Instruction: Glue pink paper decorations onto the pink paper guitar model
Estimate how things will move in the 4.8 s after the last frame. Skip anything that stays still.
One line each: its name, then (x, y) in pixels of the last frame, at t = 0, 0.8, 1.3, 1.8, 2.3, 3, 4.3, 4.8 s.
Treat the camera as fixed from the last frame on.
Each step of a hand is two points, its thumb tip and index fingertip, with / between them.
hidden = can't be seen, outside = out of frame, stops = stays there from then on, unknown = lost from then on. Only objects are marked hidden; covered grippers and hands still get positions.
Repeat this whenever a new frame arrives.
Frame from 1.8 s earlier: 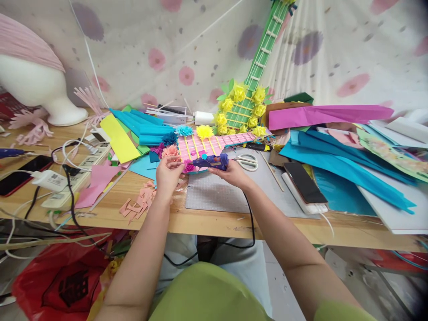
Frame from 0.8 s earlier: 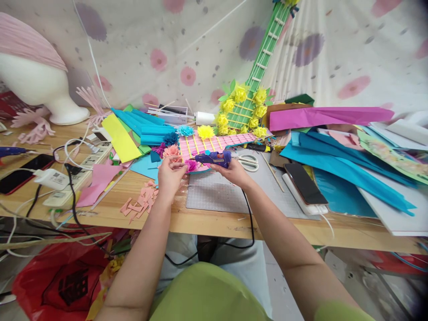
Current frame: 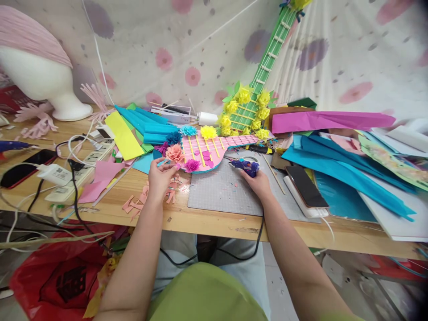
small pink paper piece: (180, 166) (177, 168) (179, 167) (187, 169) (188, 168) (189, 166) (186, 165) hidden
left hand: (179, 166)/(166, 160) (176, 168)/(162, 162) (177, 168)/(164, 162) (185, 168)/(171, 153) (185, 166)/(172, 149) (186, 164)/(173, 151) (183, 159)/(173, 155) (180, 158)/(176, 149)
right hand: (240, 170)/(248, 172) (185, 169)/(183, 151) (186, 165)/(182, 151) (192, 163)/(190, 151) (192, 163)/(191, 150) (192, 163)/(191, 151) (191, 161)/(191, 150) (219, 154)/(218, 151)

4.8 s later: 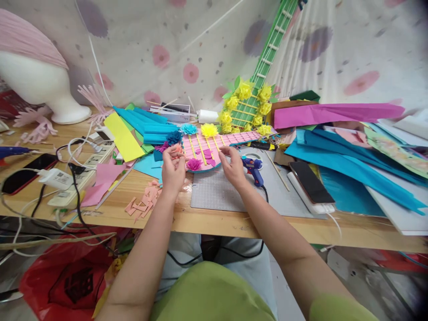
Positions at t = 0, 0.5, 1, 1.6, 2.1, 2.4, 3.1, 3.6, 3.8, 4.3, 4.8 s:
blue hot glue gun: (253, 165) (253, 165) (254, 162) (255, 162) (259, 157) (262, 152) (229, 156) (226, 157) (226, 157) (225, 156) (254, 153)
small pink paper piece: hidden hidden hidden hidden (200, 148) (196, 151) (199, 161) stops
left hand: (181, 158)/(177, 148) (185, 153)/(183, 144) (208, 156)/(210, 154) (205, 152)/(208, 146) (196, 147)/(196, 143) (196, 149)/(197, 149) (198, 164)/(196, 167) (196, 164)/(196, 168) (197, 164)/(196, 168) (198, 165)/(197, 168) (200, 162)/(201, 163)
right hand: (220, 153)/(219, 150) (282, 149)/(275, 148) (253, 166)/(262, 166) (252, 170)/(263, 169) (256, 166)/(262, 163) (257, 163)/(260, 156) (224, 162)/(225, 170) (219, 163)/(226, 173) (219, 164)/(226, 173) (218, 162)/(225, 171) (245, 156)/(247, 159)

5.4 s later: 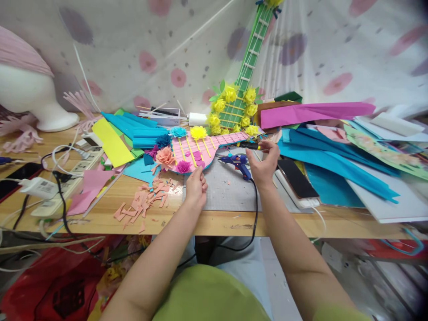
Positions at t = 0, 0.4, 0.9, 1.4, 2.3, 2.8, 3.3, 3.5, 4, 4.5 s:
small pink paper piece: (201, 166) (202, 166) (200, 162) (199, 169) (191, 169) (190, 168) (190, 167) (189, 167) (188, 166) hidden
left hand: (204, 163)/(201, 173) (200, 163)/(200, 171) (203, 162)/(202, 167) (188, 167)/(186, 151) (183, 165)/(183, 153) (183, 165)/(183, 154) (184, 164)/(182, 154) (184, 164)/(183, 154) (184, 163)/(182, 153) (191, 157)/(192, 152)
right hand: (247, 150)/(259, 143) (203, 165)/(206, 165) (198, 161)/(202, 164) (200, 169)/(206, 163) (192, 169)/(196, 164) (191, 168)/(196, 163) (193, 168)/(196, 163) (191, 169)/(193, 163) (187, 168)/(192, 160) (244, 144)/(248, 142)

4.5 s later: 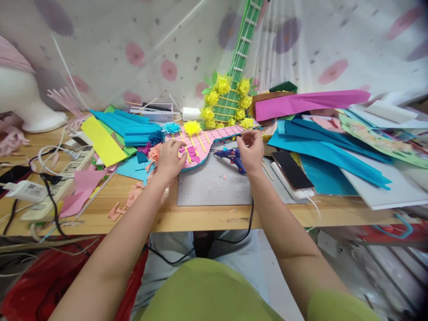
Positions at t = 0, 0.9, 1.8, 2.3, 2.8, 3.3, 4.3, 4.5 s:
blue hot glue gun: (233, 156) (233, 156) (231, 156) (239, 151) (233, 164) (230, 165) (230, 156) (230, 155)
small pink paper piece: hidden hidden (192, 151) (206, 170) (206, 170) (204, 171) (201, 170) (190, 163)
left hand: (184, 153)/(186, 147) (197, 160)/(198, 161) (187, 155)/(191, 146) (205, 170)/(196, 163) (206, 171)/(195, 167) (205, 171)/(195, 168) (201, 172)/(194, 167) (190, 167)/(184, 158)
right hand: (238, 137)/(242, 135) (247, 154)/(245, 154) (228, 159)/(231, 159) (233, 155)/(234, 156) (228, 170)/(231, 172) (226, 172)/(228, 171) (226, 160)/(230, 160) (225, 159)/(233, 156)

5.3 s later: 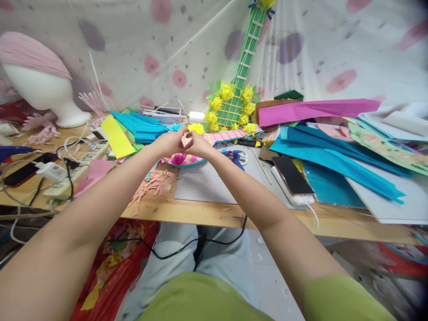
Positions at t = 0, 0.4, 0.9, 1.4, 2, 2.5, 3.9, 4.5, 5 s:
small pink paper piece: (186, 139) (186, 136) (185, 135) (189, 155) (184, 157) stops
left hand: (182, 153)/(188, 133) (182, 146)/(188, 129) (182, 145)/(187, 126) (188, 159)/(188, 154) (178, 156)/(180, 156) (181, 158)/(185, 157) (176, 168)/(183, 165) stops
right hand: (184, 154)/(185, 139) (185, 145)/(185, 132) (185, 144)/(185, 132) (194, 153)/(199, 146) (189, 158)/(194, 150) (193, 156)/(198, 149) (183, 157)/(189, 149) (184, 154)/(187, 149) (190, 154)/(191, 148)

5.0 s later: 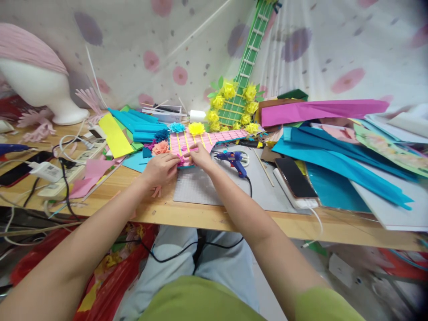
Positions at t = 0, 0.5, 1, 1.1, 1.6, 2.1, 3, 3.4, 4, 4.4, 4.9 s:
small pink paper piece: hidden hidden hidden hidden (194, 151) (197, 148) (208, 168) (208, 168) (209, 169) (199, 175) (177, 167)
left hand: (175, 165)/(182, 163) (187, 152)/(189, 151) (195, 158)/(195, 158) (194, 157)/(195, 157) (191, 155)/(194, 149) (197, 154)/(200, 144) (207, 168)/(202, 163) (207, 169)/(203, 164) (209, 169)/(203, 164) (199, 173)/(189, 172) (179, 168)/(169, 171)
right hand: (190, 155)/(191, 149) (254, 134)/(255, 131) (248, 160)/(245, 157) (246, 161)/(244, 158) (231, 166)/(231, 161) (231, 157)/(231, 160) (229, 171)/(236, 175) (229, 170)/(236, 174) (230, 168)/(235, 173) (230, 162)/(235, 163) (230, 154)/(235, 152)

